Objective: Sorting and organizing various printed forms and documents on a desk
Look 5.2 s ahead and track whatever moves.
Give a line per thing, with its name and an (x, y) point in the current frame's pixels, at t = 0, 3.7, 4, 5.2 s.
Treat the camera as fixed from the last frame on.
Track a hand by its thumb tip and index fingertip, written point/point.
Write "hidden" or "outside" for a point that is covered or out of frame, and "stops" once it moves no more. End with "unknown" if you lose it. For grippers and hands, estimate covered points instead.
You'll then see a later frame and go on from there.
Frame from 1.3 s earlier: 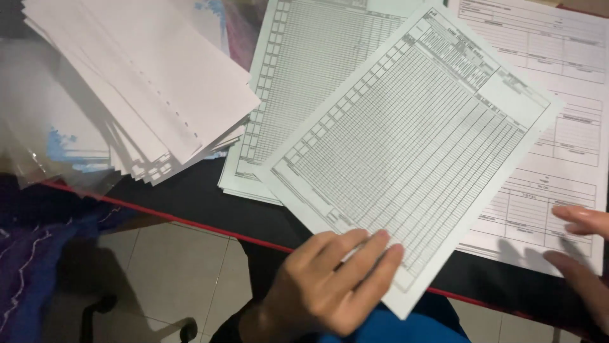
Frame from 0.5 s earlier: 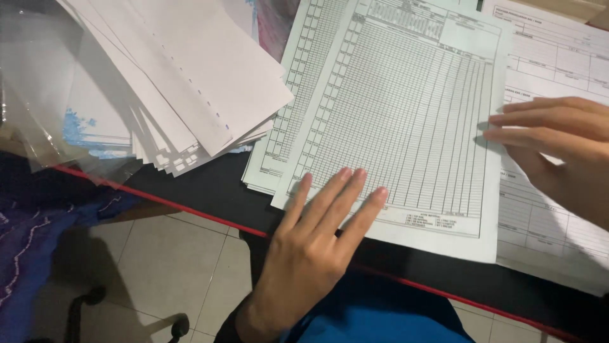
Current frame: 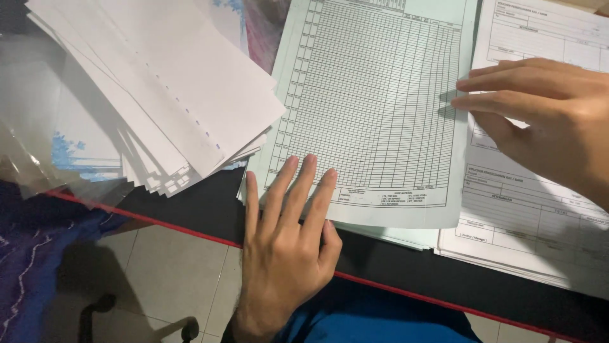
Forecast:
green grid time sheet: (369, 100) (363, 105) (361, 109) (363, 103)
left hand: (324, 217)/(335, 172) (349, 214)/(351, 194) stops

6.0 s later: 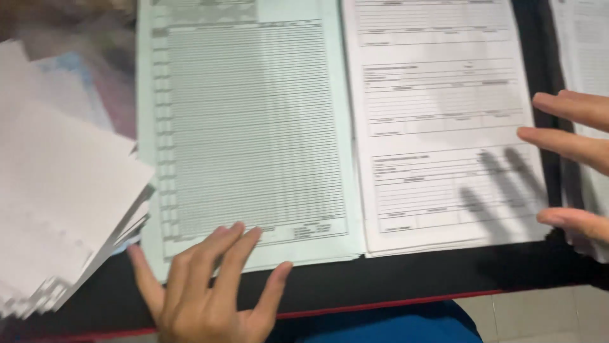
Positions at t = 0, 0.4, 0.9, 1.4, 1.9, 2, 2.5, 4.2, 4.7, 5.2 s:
white logsheet table form: (588, 76) (588, 76) outside outside outside outside outside (483, 161) (469, 131) (479, 91)
left hand: (288, 254)/(257, 233) (216, 261)/(216, 213) (364, 256)/(349, 212) (419, 175)/(435, 139) (435, 153)/(458, 126) (446, 155)/(468, 129) (449, 151)/(449, 149) (321, 44)/(328, 73) (330, 102)/(369, 50) (408, 167)/(405, 122)
right hand: (533, 213)/(507, 128) (598, 240)/outside (590, 224)/outside outside outside outside (571, 229)/(538, 197) (510, 309)/(479, 287) (458, 319)/(430, 254) (436, 226)/(419, 213)

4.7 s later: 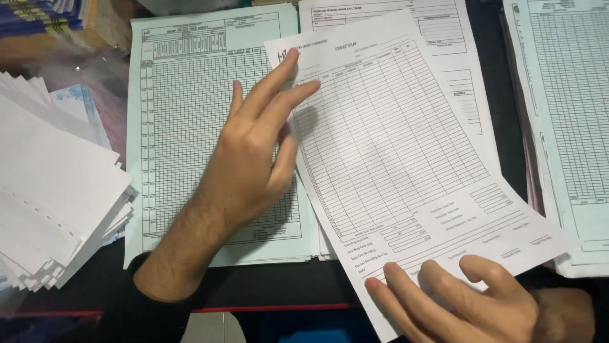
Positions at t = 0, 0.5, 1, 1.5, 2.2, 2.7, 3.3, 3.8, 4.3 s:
white logsheet table form: (404, 162) (408, 125) (411, 116) (407, 119) (406, 117) (409, 117) (404, 123) (395, 123) (336, 149)
left hand: (284, 133)/(314, 88) (360, 193)/(360, 149) (367, 197)/(357, 136) (354, 188)/(360, 132) (360, 197)/(358, 132) (363, 206)/(360, 133) (349, 266)/(363, 213) (351, 268)/(355, 222) (361, 273)/(365, 207)
right hand: outside/(373, 279) (377, 252)/(363, 238) (387, 262)/(383, 221) (396, 249)/(382, 190) (413, 277)/(390, 197) (413, 210)/(376, 83) (415, 141)/(425, 2) unknown

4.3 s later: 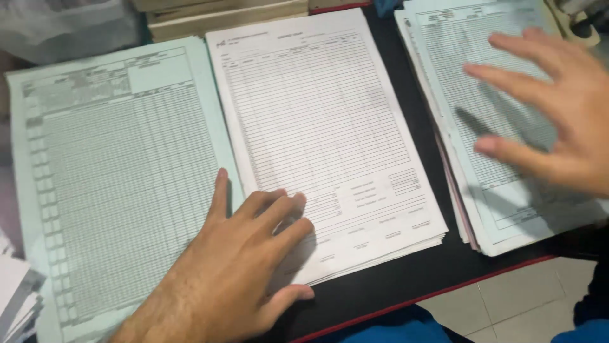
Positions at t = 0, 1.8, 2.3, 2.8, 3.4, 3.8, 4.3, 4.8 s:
green grid time sheet: (504, 119) hidden (163, 243) (120, 263) (88, 246) (103, 228) (89, 236) (97, 228)
left hand: (313, 297)/(304, 229) (233, 201)/(273, 179) outside outside (167, 330)/(172, 318) (203, 312)/(178, 298) (187, 336)/(161, 301) (183, 336)/(160, 298)

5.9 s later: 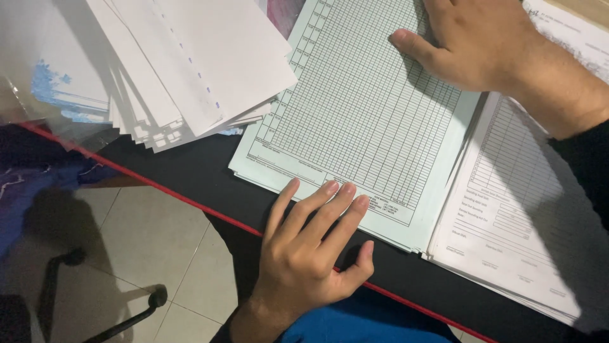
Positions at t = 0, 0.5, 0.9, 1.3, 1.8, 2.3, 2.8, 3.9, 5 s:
green grid time sheet: (371, 100) (373, 102) (373, 97) (375, 95) (376, 93) (379, 75) stops
left hand: (370, 239)/(366, 202) (368, 234)/(367, 202) (367, 235)/(366, 199) (372, 238)/(369, 197) (376, 239)/(373, 199) (395, 244)/(380, 212) (442, 271)/(430, 237) outside outside

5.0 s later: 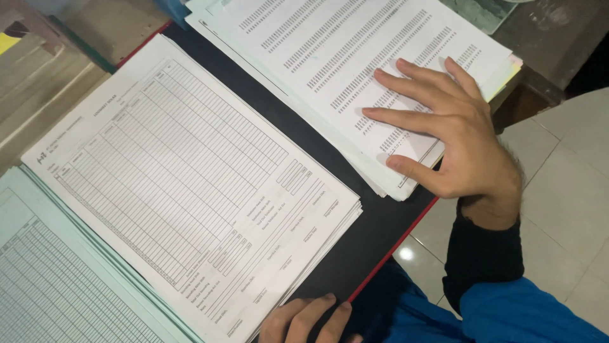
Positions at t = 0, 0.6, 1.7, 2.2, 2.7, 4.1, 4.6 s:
white sheet with rows of numbers: (366, 57) (367, 62) (364, 62) (305, 140) (185, 210) (159, 190) (166, 187)
left hand: (359, 328)/(348, 306) (361, 336)/(349, 307) (359, 340)/(346, 309) outside/(310, 338) outside (263, 314)/(211, 301) (266, 308)/(214, 298)
right hand: (385, 161)/(368, 115) (386, 158)/(369, 114) (466, 127)/(440, 126) (412, 209)/(400, 195) (258, 287)/(245, 295) (263, 252)/(220, 257) (268, 251)/(219, 253)

